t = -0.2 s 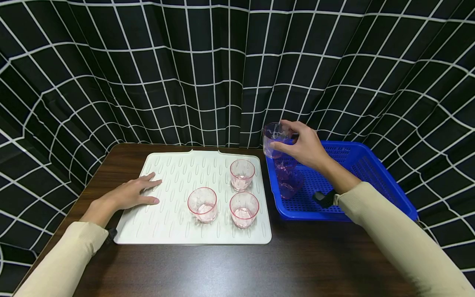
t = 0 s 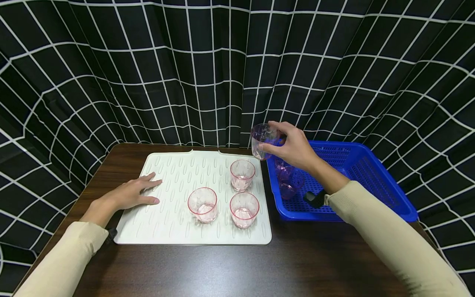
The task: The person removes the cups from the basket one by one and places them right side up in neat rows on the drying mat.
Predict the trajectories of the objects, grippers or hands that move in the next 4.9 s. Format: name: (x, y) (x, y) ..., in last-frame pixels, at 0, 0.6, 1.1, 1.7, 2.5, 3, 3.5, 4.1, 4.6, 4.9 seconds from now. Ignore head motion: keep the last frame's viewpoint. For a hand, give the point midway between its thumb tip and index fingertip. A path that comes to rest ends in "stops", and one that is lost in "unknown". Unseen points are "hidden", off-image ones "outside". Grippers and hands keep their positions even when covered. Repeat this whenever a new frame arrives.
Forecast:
clear pink plastic cup: (264, 141) (234, 150) (215, 158) (209, 163) (204, 171) stops
right hand: (269, 135) (237, 145) (218, 153) (212, 157) (207, 166) (207, 166) (214, 145) (262, 151) (292, 167) (301, 170)

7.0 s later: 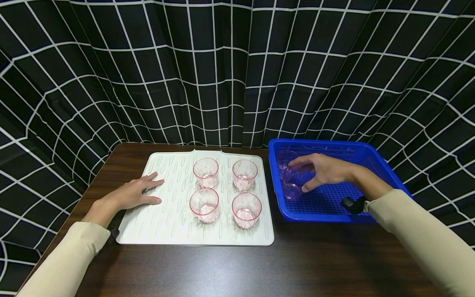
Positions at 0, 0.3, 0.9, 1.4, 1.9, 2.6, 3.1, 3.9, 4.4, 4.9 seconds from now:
clear pink plastic cup: (295, 183) (297, 179) (290, 166) (280, 161) (250, 158) (196, 171) (170, 191) (170, 205) stops
right hand: (299, 178) (301, 171) (294, 158) (283, 152) (253, 152) (197, 166) (170, 187) (170, 203) (172, 192) (215, 154)

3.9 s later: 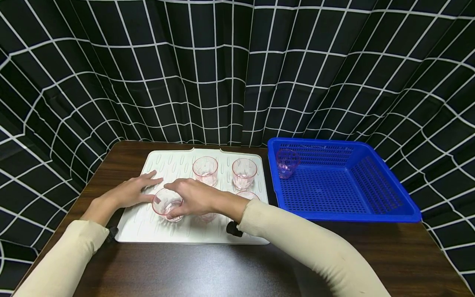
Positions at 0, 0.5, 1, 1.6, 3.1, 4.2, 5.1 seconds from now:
clear pink plastic cup: (287, 163) (287, 163) (287, 163) (287, 163) (289, 156) (266, 134) (203, 145)
right hand: (170, 201) (172, 191) (216, 153) (277, 147) (296, 145) (272, 126) (209, 140)

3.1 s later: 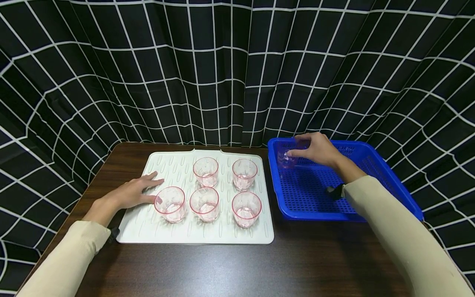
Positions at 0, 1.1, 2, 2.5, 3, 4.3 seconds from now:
clear pink plastic cup: (288, 156) (265, 134) (203, 146) (180, 153) (174, 160) (174, 173)
right hand: (296, 145) (271, 126) (209, 141) (187, 149) (179, 157) (177, 167)

